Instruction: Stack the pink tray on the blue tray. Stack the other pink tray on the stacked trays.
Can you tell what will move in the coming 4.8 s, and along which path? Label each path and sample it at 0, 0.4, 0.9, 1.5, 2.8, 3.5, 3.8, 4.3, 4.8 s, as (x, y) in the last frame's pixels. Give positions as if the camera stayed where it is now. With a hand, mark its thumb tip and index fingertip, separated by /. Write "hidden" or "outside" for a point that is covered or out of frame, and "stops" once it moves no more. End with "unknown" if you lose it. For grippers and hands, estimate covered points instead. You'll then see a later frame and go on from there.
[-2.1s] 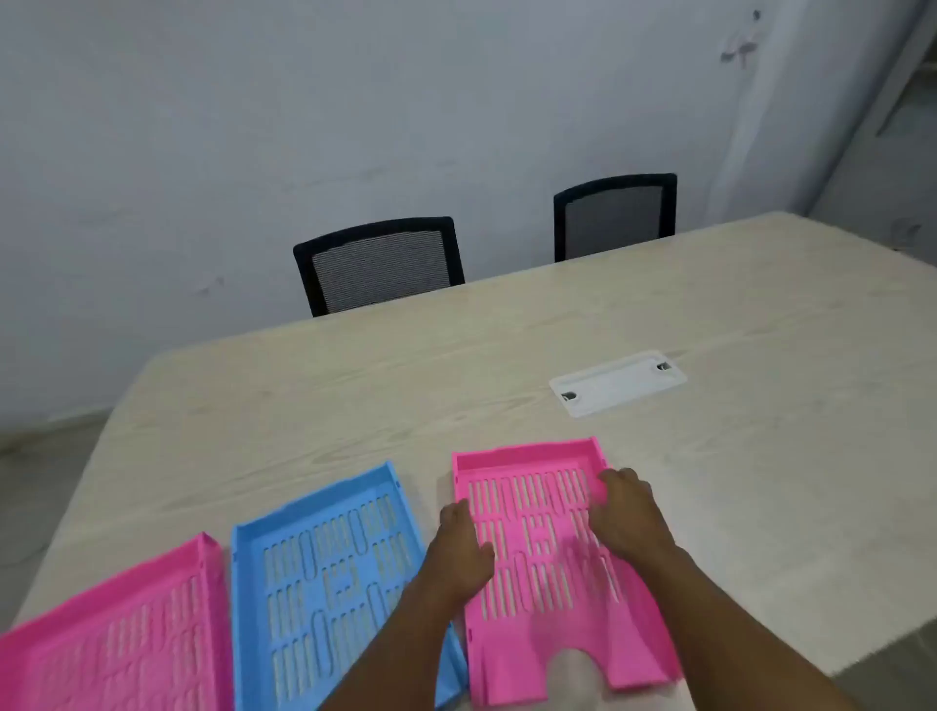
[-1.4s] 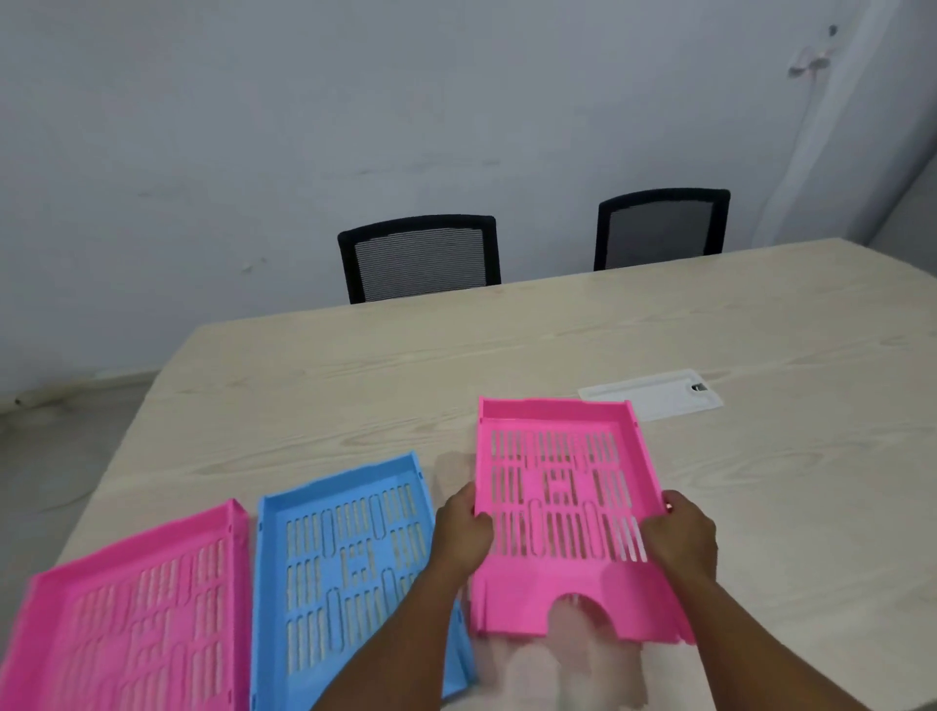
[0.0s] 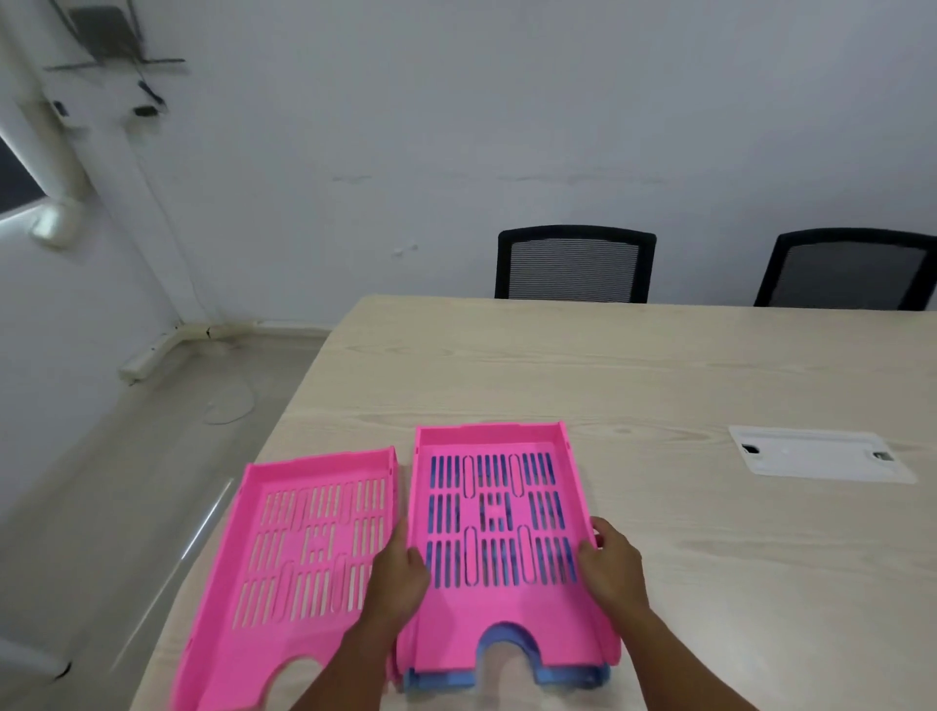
pink plastic tray: (498, 540) (534, 534) stops
blue plastic tray: (499, 554) (536, 549) (533, 549) stops
pink plastic tray: (312, 570) (312, 570) (312, 570) (305, 565) (536, 511) (531, 515) (536, 515) (533, 515) (528, 520)
left hand: (412, 553)/(403, 509) (451, 527)/(448, 495) (295, 558)/(299, 528) (194, 623)/(201, 592) (449, 535)/(453, 509) (445, 534)/(445, 521) (453, 536)/(451, 524) (464, 501)/(444, 506) (459, 544)/(467, 539)
right hand: (587, 545)/(570, 531) (610, 546)/(612, 518) (424, 522)/(429, 497) (388, 577)/(383, 554) (638, 531)/(613, 499) (637, 531)/(618, 498) (644, 528)/(626, 498) (619, 531)/(620, 527) (610, 515)/(580, 537)

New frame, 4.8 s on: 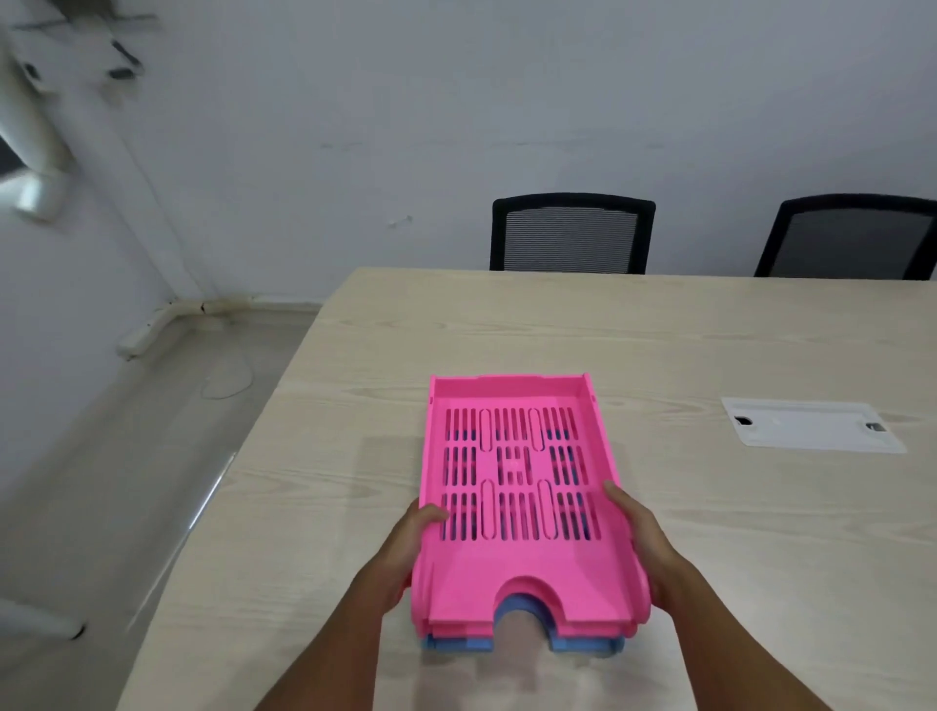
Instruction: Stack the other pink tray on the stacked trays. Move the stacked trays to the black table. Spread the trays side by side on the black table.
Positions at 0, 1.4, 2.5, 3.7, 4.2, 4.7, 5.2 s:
pink plastic tray: (517, 506) outside outside outside stops
blue plastic tray: (517, 522) outside outside outside stops
pink plastic tray: (517, 491) outside outside outside outside outside outside
left hand: (447, 515)/(456, 510) outside outside outside outside outside outside
right hand: (598, 486)/(568, 508) outside outside outside outside outside outside

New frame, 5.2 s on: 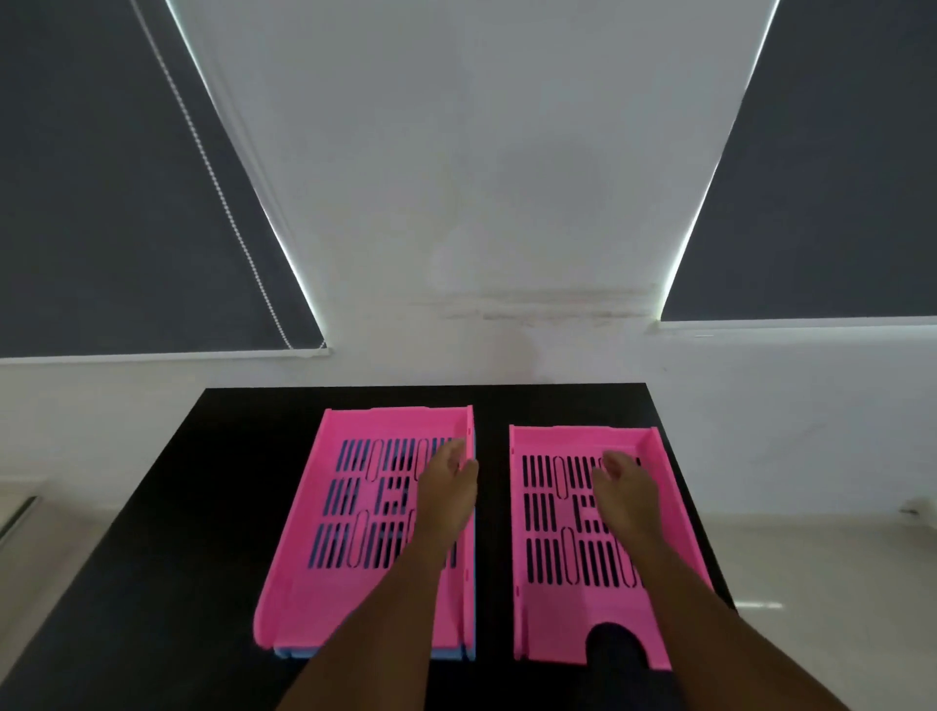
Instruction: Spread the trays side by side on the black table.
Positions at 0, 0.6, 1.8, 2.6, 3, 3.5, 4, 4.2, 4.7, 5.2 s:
pink plastic tray: (384, 520) (384, 519) (188, 527) (193, 526) (204, 528) (226, 524) (228, 524) (228, 521) (252, 480) (262, 463)
blue plastic tray: (388, 532) (388, 532) (388, 532) (388, 532) (388, 532) (395, 533) (394, 534) (395, 530) (407, 487) (410, 472)
pink plastic tray: (593, 535) (593, 535) (593, 535) (593, 535) (593, 535) (580, 536) (562, 535) (562, 531) (561, 487) (559, 474)
left hand: (470, 461)/(463, 441) (306, 522)/(312, 519) (95, 550)/(121, 529) (196, 515)/(190, 491) (302, 552)/(291, 499) (309, 552)/(306, 509) (312, 553)/(306, 510) (310, 547)/(305, 507) (328, 501)/(323, 467) (338, 488)/(330, 450)
right hand: (598, 469)/(593, 458) (451, 525)/(453, 507) (242, 525)/(230, 510) (357, 505)/(368, 492) (465, 556)/(491, 547) (465, 550)/(491, 549) (466, 557)/(470, 565) (466, 552)/(470, 563) (473, 503)/(479, 510) (474, 488)/(477, 494)

